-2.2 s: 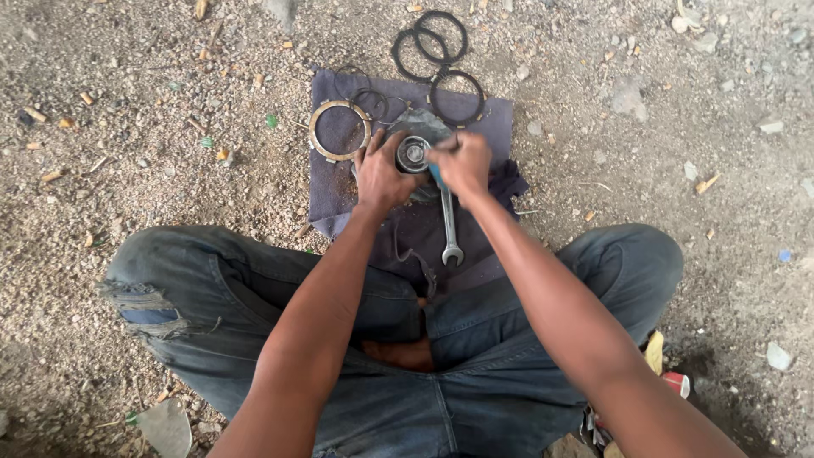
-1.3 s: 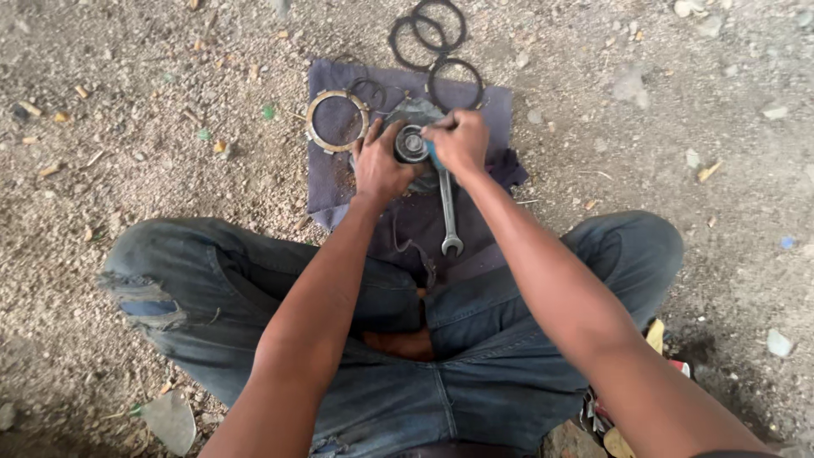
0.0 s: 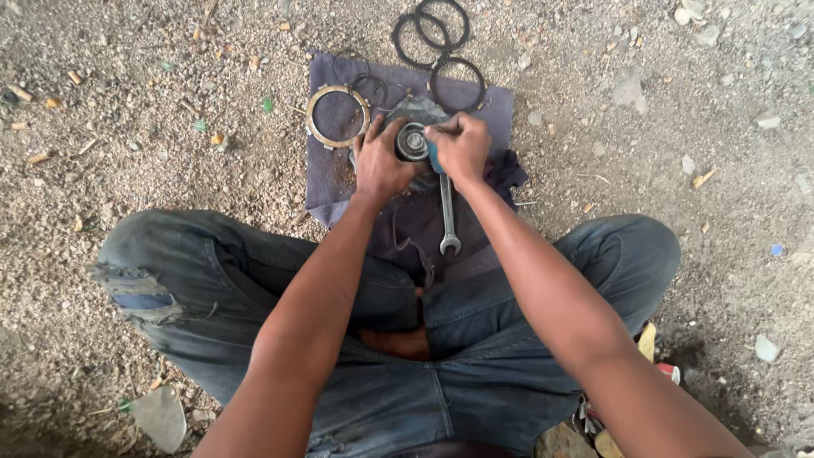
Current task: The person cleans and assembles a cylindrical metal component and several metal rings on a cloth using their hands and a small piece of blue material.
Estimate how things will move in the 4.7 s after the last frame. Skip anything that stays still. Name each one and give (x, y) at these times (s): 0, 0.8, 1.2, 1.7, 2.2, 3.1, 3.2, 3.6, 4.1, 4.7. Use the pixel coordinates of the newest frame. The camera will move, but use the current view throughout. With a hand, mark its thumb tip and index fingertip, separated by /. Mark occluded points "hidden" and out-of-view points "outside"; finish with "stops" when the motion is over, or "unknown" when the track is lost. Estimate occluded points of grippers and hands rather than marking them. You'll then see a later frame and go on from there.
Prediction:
blue-backed sandpaper piece: (434, 154) (429, 165) (428, 161) (429, 148) (419, 149) (424, 157) (421, 144) (416, 155) (420, 166) (420, 159)
left hand: (423, 167)/(406, 120) (422, 160)/(405, 114) (420, 159)/(404, 111) (423, 166)/(405, 118) (420, 165)/(406, 121) (415, 159)/(406, 118) (424, 166)/(403, 119) (419, 167)/(404, 122) (404, 156)/(400, 117) (408, 161)/(406, 121)
right hand: (429, 131)/(439, 136) (426, 140)/(436, 147) (422, 134)/(434, 143) (422, 125)/(437, 127) (409, 129)/(424, 130) (413, 136)/(430, 136) (411, 123)/(425, 125) (404, 135)/(421, 134) (405, 148)/(416, 143) (404, 140)/(417, 135)

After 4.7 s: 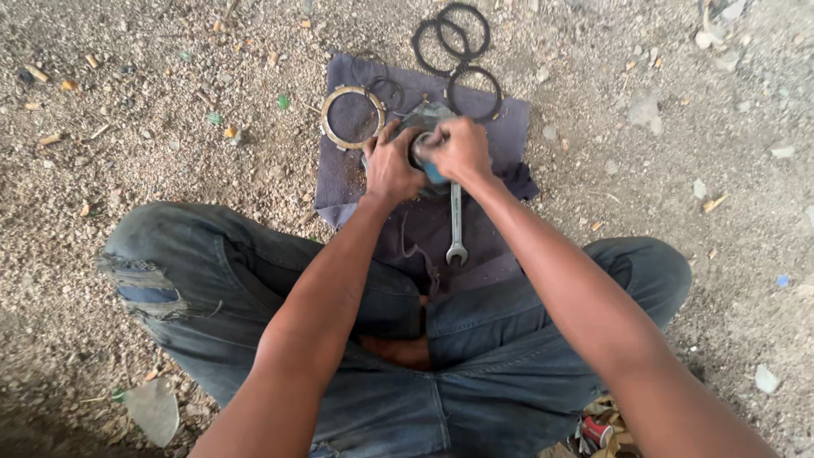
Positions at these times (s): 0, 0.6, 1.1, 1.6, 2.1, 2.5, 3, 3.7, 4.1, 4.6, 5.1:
blue-backed sandpaper piece: (434, 169) (463, 141) (457, 140) (442, 134) (428, 134) (428, 140) (434, 129) (437, 133) (438, 134) (439, 126) (430, 143)
left hand: (422, 170)/(422, 130) (427, 186)/(421, 119) (423, 179)/(425, 115) (446, 177)/(421, 124) stops
right hand: (419, 149)/(432, 145) (450, 146)/(453, 137) (443, 144)/(446, 132) (440, 138)/(437, 133) (436, 131)/(429, 128) (432, 129)/(427, 134) (439, 118)/(432, 120) (430, 128)/(435, 129) (429, 125)/(433, 130) (441, 128)/(438, 122) (441, 132)/(431, 130)

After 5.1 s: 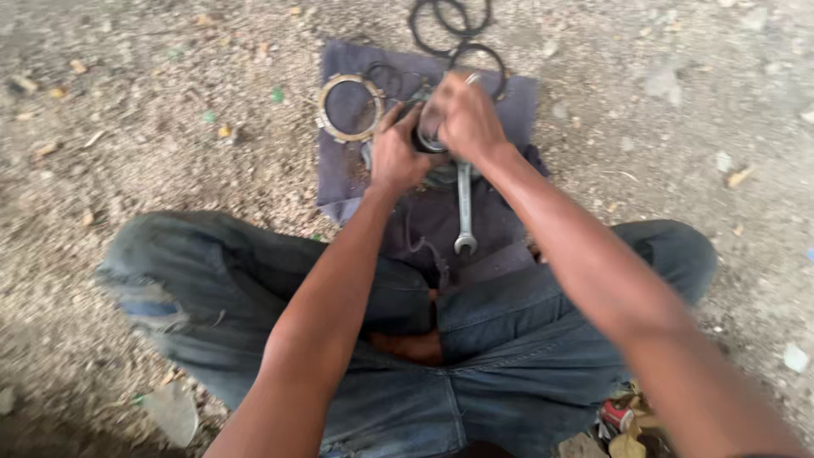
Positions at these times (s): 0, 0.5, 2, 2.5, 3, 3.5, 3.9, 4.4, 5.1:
blue-backed sandpaper piece: (430, 123) (426, 138) (451, 135) (454, 128) (442, 122) (444, 119) (439, 145) (446, 134) (448, 125)
right hand: (440, 111)/(430, 109) (434, 126)/(429, 131) (460, 128)/(448, 132) (460, 126)/(450, 123) (452, 119)/(436, 119) (451, 121)/(438, 114) (439, 141)/(436, 138) (451, 133)/(448, 130) (450, 123)/(450, 120)

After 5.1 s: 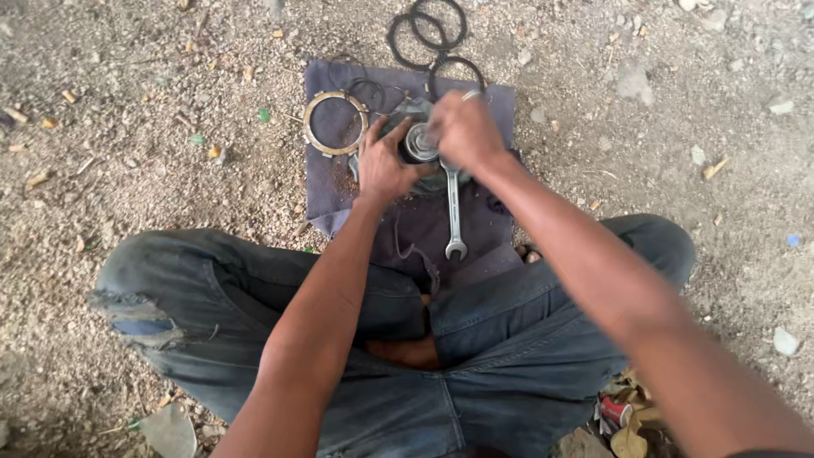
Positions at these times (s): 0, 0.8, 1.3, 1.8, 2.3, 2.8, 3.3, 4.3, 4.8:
cylindrical metal component: (421, 142) (409, 147) (415, 145) (421, 147) (416, 145) (422, 150) (403, 170) (404, 167) (411, 158)
blue-backed sandpaper piece: (432, 134) (416, 148) (425, 148) (436, 135) (429, 150) (450, 141) (413, 184) (416, 168) (430, 148)
left hand: (436, 171)/(407, 119) (433, 172)/(406, 119) (434, 175)/(407, 119) (435, 173)/(408, 120) (434, 169)/(412, 114) (388, 110)/(437, 125) (400, 139)/(427, 147) (399, 131)/(423, 134) (397, 130)/(419, 144)
right hand: (434, 132)/(434, 129) (429, 141)/(420, 141) (430, 144)/(424, 143) (439, 137)/(432, 136) (443, 147)/(429, 147) (432, 147)/(437, 138) (406, 190)/(407, 180) (419, 162)/(413, 162) (422, 144)/(421, 140)

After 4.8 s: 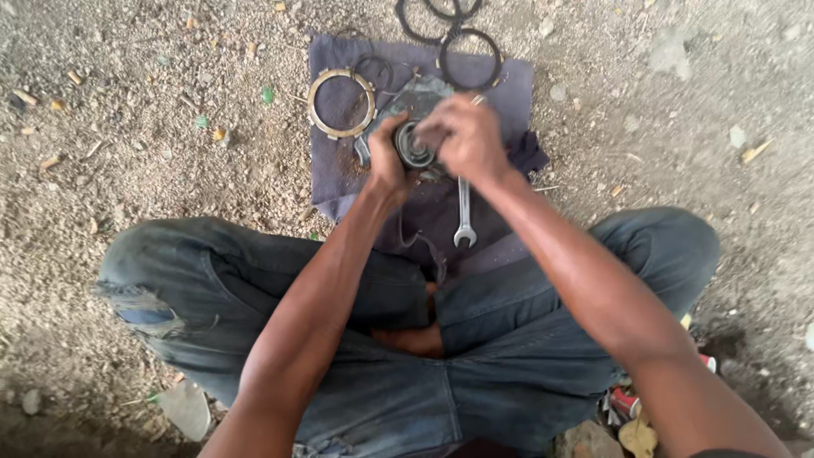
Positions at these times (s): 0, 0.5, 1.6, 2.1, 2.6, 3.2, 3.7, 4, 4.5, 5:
cylindrical metal component: (415, 145) (410, 146) (413, 146) (408, 149) (404, 163) (415, 152) (423, 159) (417, 150) (400, 135) (392, 132)
blue-backed sandpaper piece: (431, 136) (435, 141) (435, 129) (418, 147) (408, 159) (428, 131) (431, 120) (449, 105) (454, 118) (460, 123)
dark purple rag: (527, 156) (527, 156) (527, 156) (527, 156) (527, 156) (527, 156) (527, 156) (527, 156) (527, 156) (508, 171)
left hand: (400, 115)/(423, 130) (395, 113)/(413, 124) (400, 115)/(421, 125) (399, 111)/(422, 115) (403, 124)/(426, 120) (402, 120)/(426, 122) (407, 129)/(429, 134) (402, 114)/(421, 119) (378, 101)/(404, 106) (370, 97)/(390, 106)
right hand: (423, 133)/(421, 128) (430, 134)/(422, 129) (430, 125)/(431, 119) (432, 134)/(416, 134) (402, 163)/(406, 151) (416, 127)/(416, 123) (425, 115)/(418, 106) (445, 103)/(437, 95) (453, 104)/(460, 96) (512, 170)/(517, 158)

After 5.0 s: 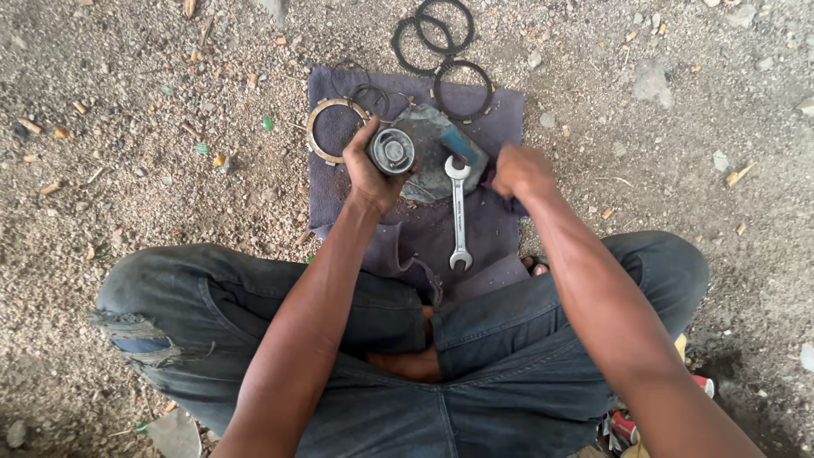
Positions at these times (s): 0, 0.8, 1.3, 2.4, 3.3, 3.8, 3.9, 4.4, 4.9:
cylindrical metal component: (392, 151) (394, 152) (396, 153) (376, 144) (398, 159) hidden hidden hidden hidden
blue-backed sandpaper piece: (458, 144) hidden hidden (458, 142) (449, 116) (436, 131) (434, 137) stops
dark purple rag: (505, 191) (416, 150) (444, 108) (495, 195) stops
left hand: (371, 118)/(391, 127) (389, 123)/(403, 118) (372, 104)/(409, 115) (347, 105)/(379, 115) (388, 110)/(406, 126) (426, 145)/(425, 140) (426, 145)/(426, 140) (419, 140)/(423, 133) (418, 137)/(420, 139)
right hand: (509, 189)/(514, 178) (413, 141)/(412, 136) (457, 129)/(439, 113) (463, 175)/(464, 135) (456, 104)/(452, 90) (441, 125)/(445, 110) (443, 128)/(443, 116) (443, 138)/(430, 122) (442, 117)/(433, 124)

